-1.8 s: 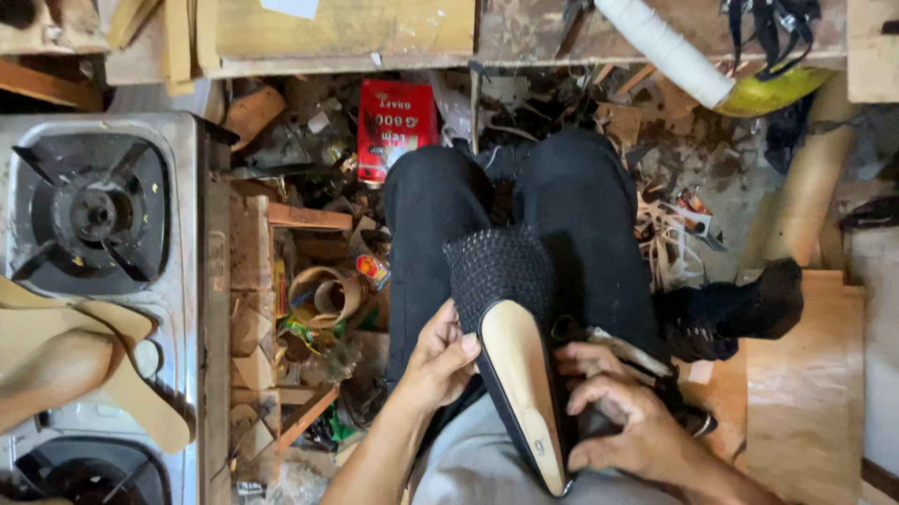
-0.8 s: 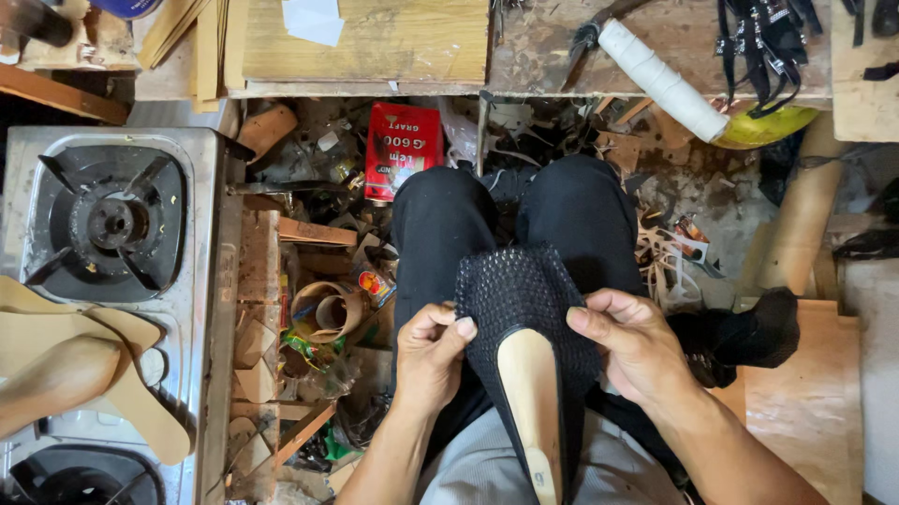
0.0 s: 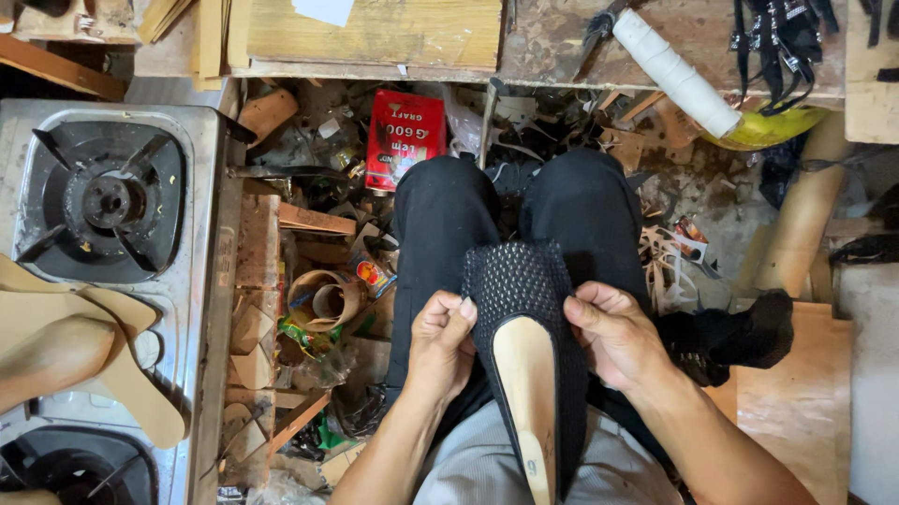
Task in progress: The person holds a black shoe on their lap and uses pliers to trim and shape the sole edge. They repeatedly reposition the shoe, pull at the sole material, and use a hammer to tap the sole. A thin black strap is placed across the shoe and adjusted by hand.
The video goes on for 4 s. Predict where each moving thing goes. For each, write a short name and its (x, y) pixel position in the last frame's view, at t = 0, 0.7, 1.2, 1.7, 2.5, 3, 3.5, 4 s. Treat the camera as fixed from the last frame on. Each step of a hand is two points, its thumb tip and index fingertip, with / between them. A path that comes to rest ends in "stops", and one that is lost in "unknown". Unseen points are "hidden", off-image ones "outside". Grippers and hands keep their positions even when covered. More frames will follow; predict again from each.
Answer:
black mesh shoe on a wooden last: (524, 358) (550, 366) (519, 219) (563, 228) (500, 239) (498, 237) (514, 228) (492, 243)
pliers with white-wrapped handles: hidden hidden (598, 358) (626, 275) (613, 247) (599, 245) (631, 249) (634, 268)
left hand: (469, 307)/(464, 307) (484, 300)/(592, 325) (477, 214)/(485, 180) (575, 265)/(561, 223) (573, 261)/(558, 239) (571, 269)/(560, 237) (570, 270)/(557, 237) (613, 243)/(589, 217)
right hand: (572, 303)/(573, 303) (590, 315)/(575, 302) (602, 382)/(608, 351) (632, 315)/(623, 287) (609, 270)/(618, 267) (599, 255)/(598, 263) (610, 251)/(596, 257) (623, 282)/(607, 290)

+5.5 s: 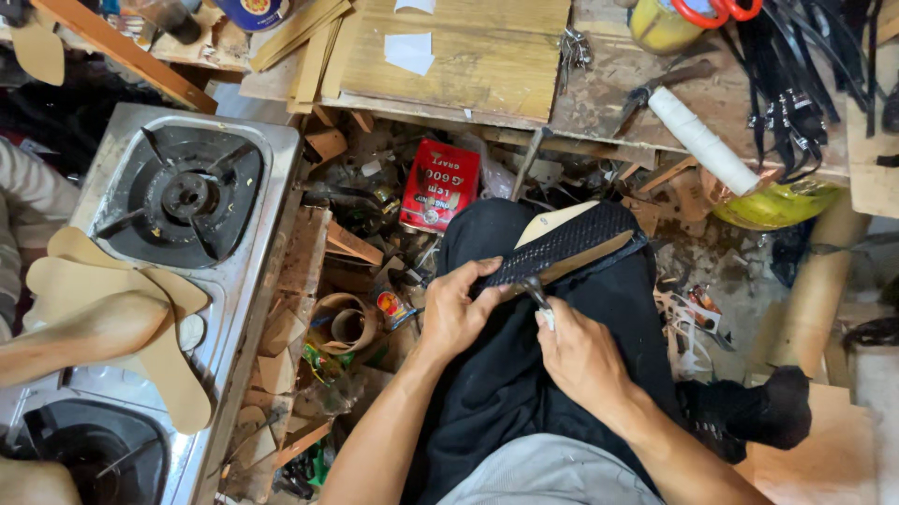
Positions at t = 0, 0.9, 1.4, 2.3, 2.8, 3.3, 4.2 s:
black mesh shoe on a wooden last: (555, 252) (552, 248) (564, 253) (553, 247) (547, 244) (564, 309) (517, 255)
pliers with white-wrapped handles: (541, 304) (572, 318) (530, 332) (671, 120) (636, 66) (659, 259) (665, 330)
left hand: (503, 287)/(497, 262) (506, 275)/(512, 240) (495, 302)/(520, 254) (487, 299)/(507, 242) (502, 291)/(492, 251) (477, 316)/(491, 277) (468, 242)/(484, 227)
right hand: (543, 319)/(545, 304) (552, 309)/(551, 301) (534, 352)/(523, 343) (656, 139)/(663, 128) (638, 93)/(641, 44) (637, 288)/(634, 259) (608, 332)/(633, 296)

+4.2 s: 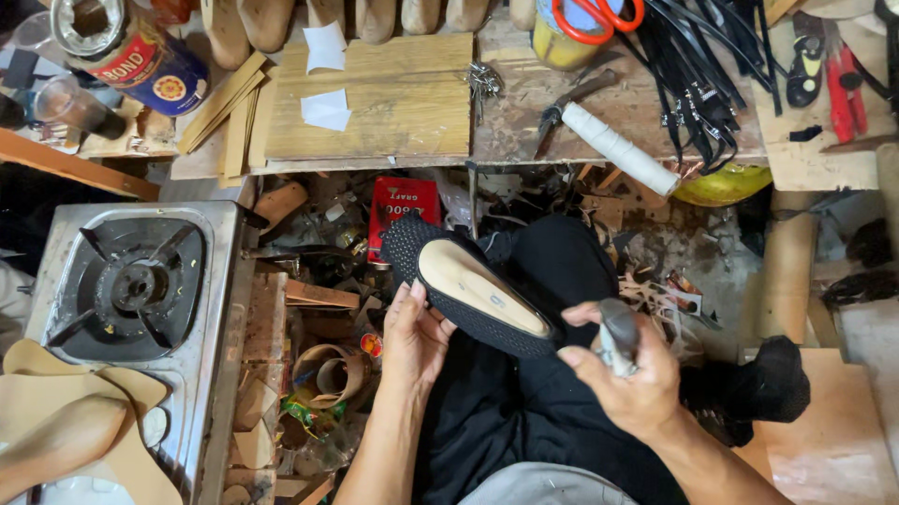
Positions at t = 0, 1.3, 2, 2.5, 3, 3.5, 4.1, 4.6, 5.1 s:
black mesh shoe on a wooden last: (468, 288) (524, 357) (547, 357) (559, 368) (556, 362) (552, 359) (558, 364) (558, 371) (550, 370)
pliers with white-wrapped handles: (618, 341) (590, 336) (583, 317) (615, 318) (603, 329) (597, 318) (605, 320) (608, 323) (587, 327)
left hand: (417, 284)/(431, 264) (530, 325)/(510, 287) (562, 322)/(560, 264) (579, 320)/(559, 268) (569, 303)/(561, 263) (568, 300)/(569, 257) (577, 303)/(570, 258) (574, 292)/(570, 263) (565, 293)/(565, 265)
right hand: (565, 352)/(583, 311) (594, 359)/(583, 357) (619, 343)/(582, 290) (644, 345)/(611, 295) (614, 350)/(605, 304) (620, 345)/(603, 290) (632, 352)/(618, 295) (618, 347)/(610, 291) (594, 357)/(598, 301)

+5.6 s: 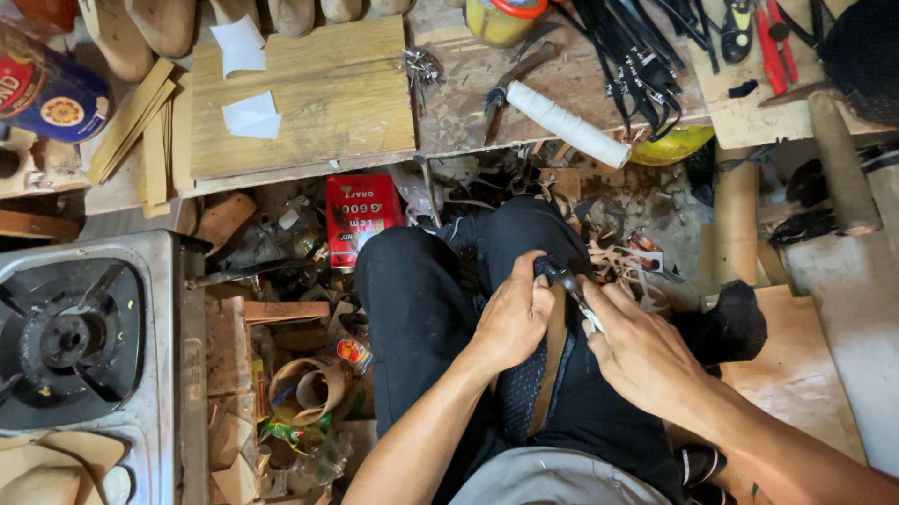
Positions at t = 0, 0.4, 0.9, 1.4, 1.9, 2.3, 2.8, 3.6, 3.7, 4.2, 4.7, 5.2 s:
black mesh shoe on a wooden last: (537, 358) (537, 355) (533, 356) (531, 359) (530, 362) (504, 332) stops
pliers with white-wrapped handles: (582, 304) (578, 310) (559, 312) (571, 322) (573, 330) (559, 393) (559, 421) stops
hammer with white-wrapped handle: (559, 119) (559, 119) (559, 119) (559, 119) (559, 119) (559, 119) (541, 110) (666, 290) (626, 304) (526, 262) (553, 285) (583, 152)
left hand: (541, 287)/(538, 253) (541, 287)/(538, 252) (532, 288)/(532, 256) (510, 315)/(515, 276) (505, 321)/(512, 271) (475, 276)/(486, 243) (480, 251)/(491, 237) (442, 231)/(498, 233) (444, 230)/(498, 230) (434, 228)/(492, 223) (435, 225)/(497, 220) (504, 260)/(486, 239)
right hand: (591, 333)/(584, 276) (592, 336)/(583, 279) (577, 347)/(574, 293) (571, 347)/(569, 314) (548, 335)/(565, 327) (560, 410)/(576, 389) (546, 150)/(554, 105) (607, 306)/(602, 291) (573, 304)/(555, 290) (534, 293)/(534, 259) (539, 310)/(541, 275) (571, 170)/(589, 123)

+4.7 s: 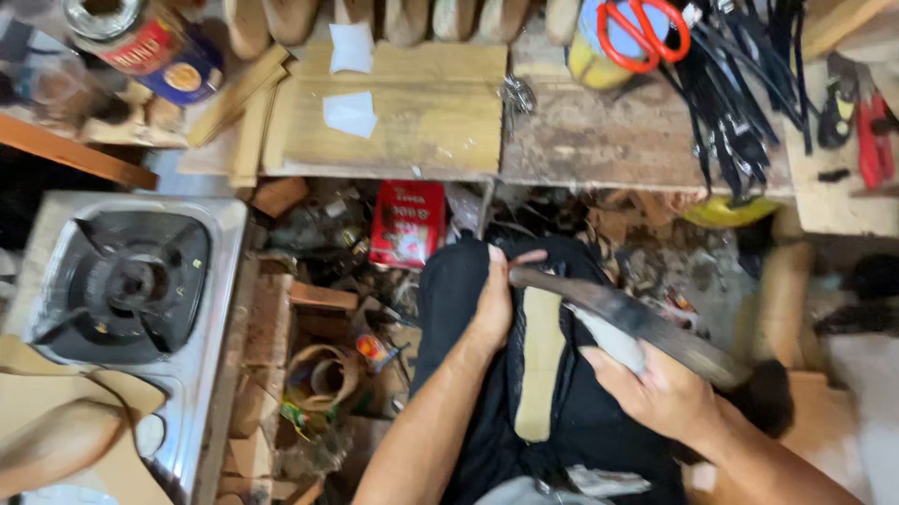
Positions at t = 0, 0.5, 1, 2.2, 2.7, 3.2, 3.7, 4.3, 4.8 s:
black mesh shoe on a wooden last: (538, 358) (542, 358) (524, 363) (529, 374) (555, 395) (558, 395) (590, 401) (553, 363) (508, 325)
pliers with white-wrapped handles: (590, 478) (590, 478) (590, 478) (578, 464) (642, 428) (655, 425) (652, 419) (618, 379) (552, 323)
hammer with white-wrapped handle: (612, 330) (661, 206) (663, 173) stops
left hand: (492, 245)/(551, 252) (557, 293)/(539, 268) (522, 303)/(516, 285) (536, 339)/(523, 305) (566, 386)/(549, 334) (571, 389)/(555, 337) (601, 418)/(585, 359) (573, 376)/(553, 325) (481, 330)/(488, 278)
right hand: (589, 350)/(596, 316) (642, 219)/(670, 178) (572, 420)/(564, 389) (591, 491)/(568, 445) (653, 454)/(623, 383) (634, 488)/(598, 428) (674, 460)/(663, 446) (626, 401)/(613, 352) (569, 347)/(548, 301)

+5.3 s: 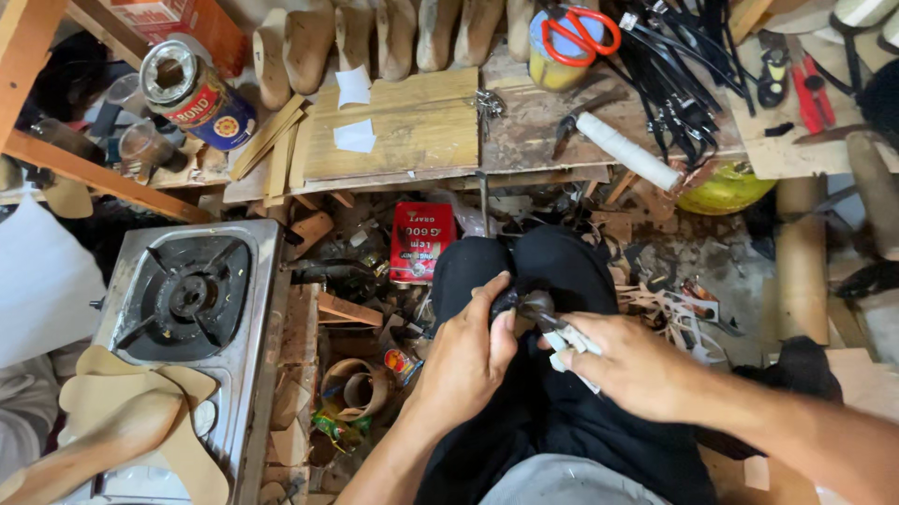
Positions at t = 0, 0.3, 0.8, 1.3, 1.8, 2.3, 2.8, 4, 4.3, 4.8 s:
black mesh shoe on a wooden last: (508, 311) (520, 316) (509, 316) (509, 321) (509, 327) (509, 335) (510, 336) (510, 329) (509, 332) (502, 327)
pliers with white-wrapped handles: (559, 331) (569, 327) (556, 346) (539, 344) (535, 366) (543, 391) (551, 397) (535, 385) (547, 395) (543, 382)
left hand: (510, 313)/(502, 273) (524, 329)/(514, 277) (507, 326)/(500, 286) (500, 325)/(499, 289) (499, 344)/(494, 303) (503, 365)/(495, 319) (506, 379)/(495, 328) (500, 359)/(495, 316) (495, 371)/(489, 325) (488, 365)/(487, 322)
right hand: (557, 358)/(546, 338) (604, 351)/(555, 295) (562, 369)/(535, 318) (547, 364)/(531, 311) (544, 383)/(527, 325) (547, 406)/(533, 350) (558, 417)/(539, 417) (551, 401)/(530, 354) (551, 410)/(537, 410) (542, 401)/(548, 394)

